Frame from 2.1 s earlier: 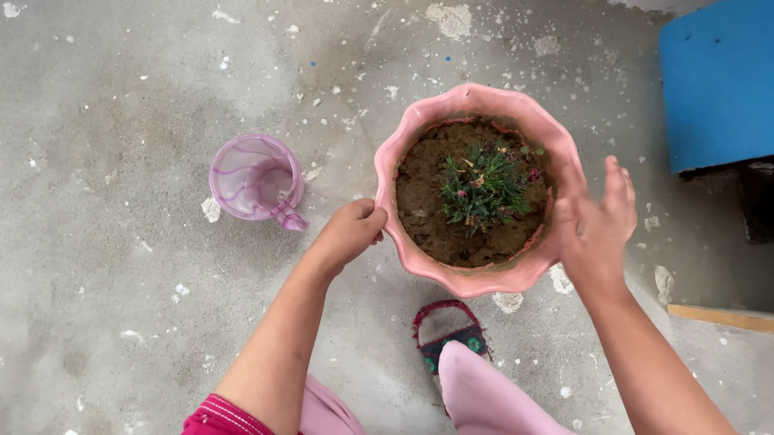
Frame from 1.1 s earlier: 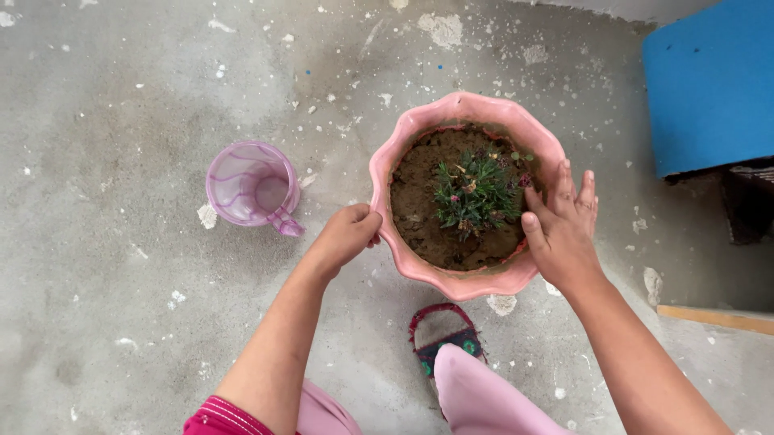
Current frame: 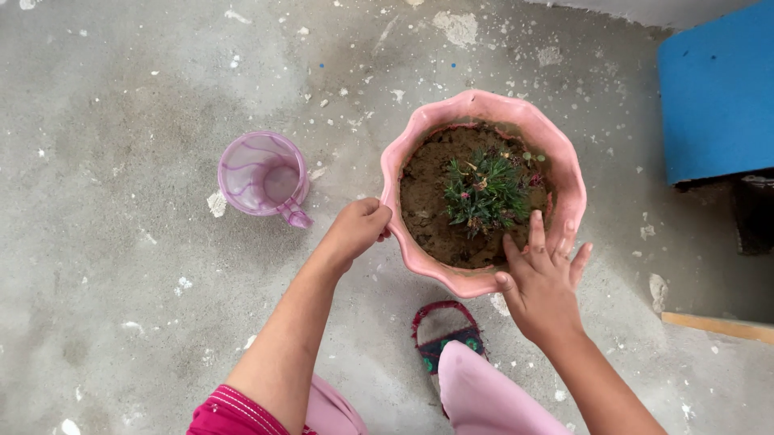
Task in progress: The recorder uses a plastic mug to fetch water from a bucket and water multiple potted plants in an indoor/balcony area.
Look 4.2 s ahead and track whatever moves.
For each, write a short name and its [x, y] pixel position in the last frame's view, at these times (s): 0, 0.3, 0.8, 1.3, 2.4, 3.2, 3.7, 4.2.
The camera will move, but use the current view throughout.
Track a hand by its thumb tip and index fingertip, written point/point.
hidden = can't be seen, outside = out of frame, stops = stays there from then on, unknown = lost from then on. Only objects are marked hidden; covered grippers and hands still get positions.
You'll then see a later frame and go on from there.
right hand: [499, 265]/[510, 233] [493, 269]/[506, 240] [491, 272]/[502, 239] [491, 274]/[507, 234] [418, 176]/[453, 140] [404, 228]/[425, 177] [398, 233]/[426, 183] [410, 189]/[444, 152]

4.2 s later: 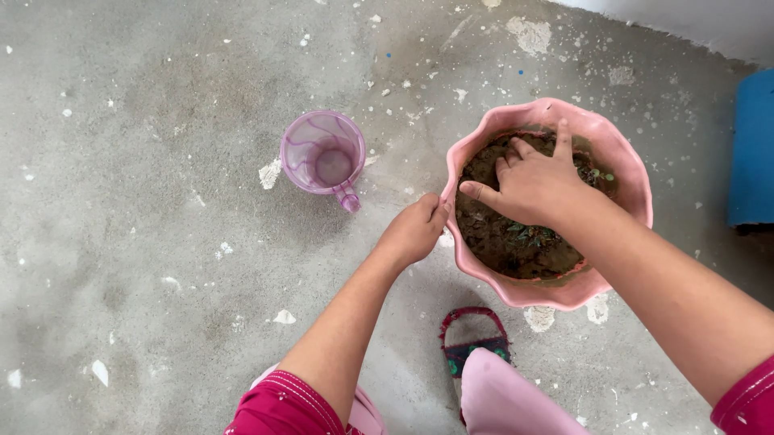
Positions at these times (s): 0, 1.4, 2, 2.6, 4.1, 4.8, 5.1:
translucent purple plastic mug: [323, 153] [323, 153] [329, 148] [497, 125] [704, 133] [707, 132] [716, 129]
left hand: [448, 205]/[440, 214] [333, 177]/[316, 193] [332, 173]/[343, 176] [453, 134]/[429, 162] [644, 199]/[582, 192] [655, 202]/[588, 192] [658, 203]/[592, 192]
right hand: [470, 189]/[505, 156] [543, 118]/[546, 136] [609, 177]/[596, 162] [589, 190]/[573, 183] [570, 193]/[558, 184] [570, 182]/[566, 160] [568, 174]/[556, 161]

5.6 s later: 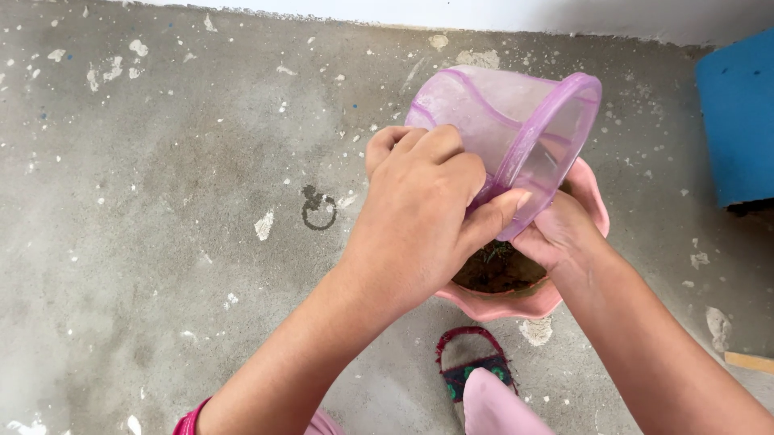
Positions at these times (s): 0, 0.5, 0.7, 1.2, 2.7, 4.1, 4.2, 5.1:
translucent purple plastic mug: [508, 140] [473, 131] [435, 134] [443, 140] [502, 149] [419, 126] [418, 127] [425, 138]
left hand: [521, 206]/[472, 203] [465, 180]/[412, 204] [422, 178]/[374, 209] [435, 190]/[384, 216] [513, 226]/[464, 225] [416, 183]/[372, 208] [416, 184]/[370, 209] [425, 195]/[377, 216]
right hand: [499, 174]/[488, 168] [462, 168]/[461, 164] [461, 176]/[464, 178] [521, 152]/[495, 161] [491, 163]/[468, 166] [493, 252]/[492, 245] [491, 253]/[487, 244] [514, 177]/[513, 164]

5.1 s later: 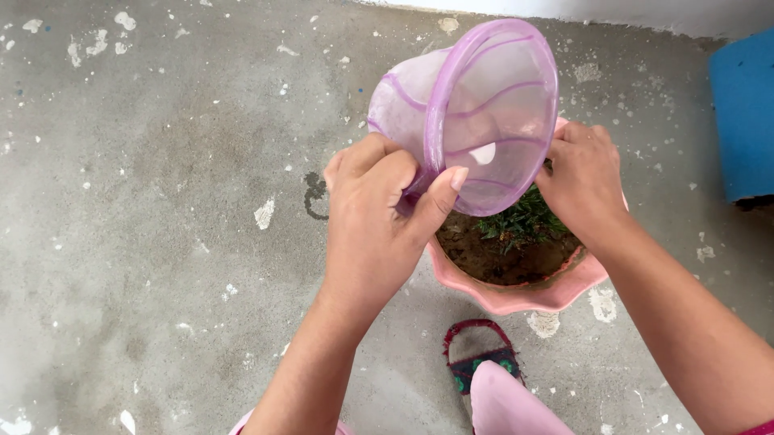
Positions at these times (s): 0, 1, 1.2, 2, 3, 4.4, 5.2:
translucent purple plastic mug: [467, 118] [526, 129] [534, 130] [537, 132] [495, 127] [515, 135] [525, 134]
left hand: [464, 181]/[409, 203] [535, 208]/[484, 204] [544, 212]/[498, 205] [545, 218]/[497, 214] [509, 214]/[467, 204] [497, 202]/[446, 208] [531, 226]/[487, 213]
right hand: [532, 167]/[532, 153] [531, 168]/[514, 160] [531, 170]/[510, 166] [517, 168]/[495, 164] [500, 176]/[476, 169] [522, 260]/[526, 270] [540, 170]/[524, 160]

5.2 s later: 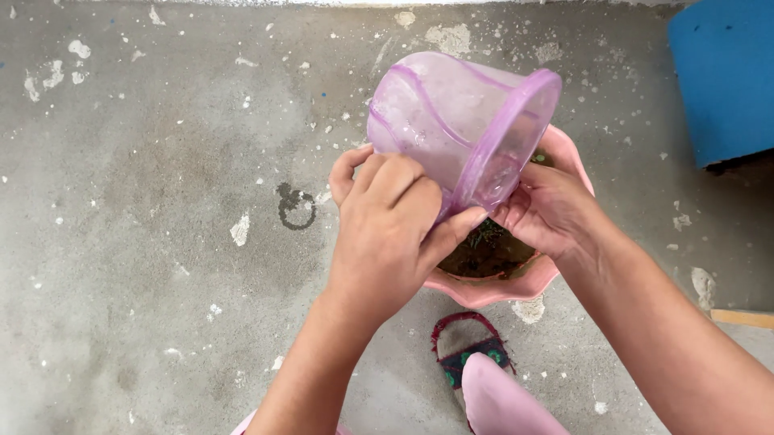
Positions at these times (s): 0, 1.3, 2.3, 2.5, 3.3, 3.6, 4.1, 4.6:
translucent purple plastic mug: [463, 127] [388, 111] [434, 111] [441, 108] [439, 104] [408, 100] [314, 101] [308, 107]
left hand: [481, 218]/[437, 210] [380, 174]/[342, 198] [457, 205]/[409, 197] [462, 209]/[417, 198] [461, 204]/[416, 194] [415, 171]/[369, 190] [293, 146]/[291, 187] [287, 154]/[287, 192]
right hand: [503, 157]/[486, 148] [480, 106]/[463, 118] [470, 142]/[451, 142] [469, 136]/[448, 140] [467, 147]/[446, 150] [484, 131]/[460, 139] [470, 101]/[463, 115] [462, 103]/[442, 117]

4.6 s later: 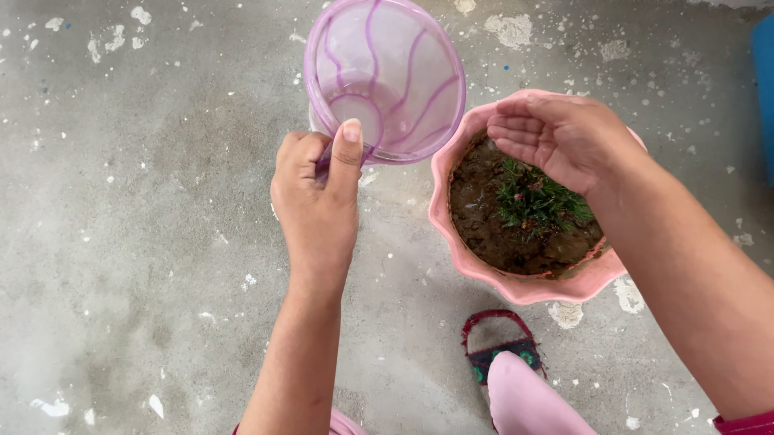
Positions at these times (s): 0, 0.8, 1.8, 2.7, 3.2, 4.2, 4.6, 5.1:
translucent purple plastic mug: [381, 83] [544, 129] [660, 137] [572, 103] [604, 127] [673, 124] [558, 83] [442, 80]
left hand: [356, 130]/[347, 169] [548, 210]/[492, 206] [642, 270]/[595, 230] [547, 190]/[489, 191] [594, 241]/[542, 212] [637, 271]/[582, 224] [547, 197]/[490, 178] [449, 156]/[406, 156]
right hand: [527, 95]/[502, 108] [571, 149]/[548, 137] [624, 169]/[577, 163] [565, 221]/[530, 231] [595, 183]/[622, 141] [607, 176]/[563, 169] [632, 144]/[616, 153] [597, 132]/[575, 152]

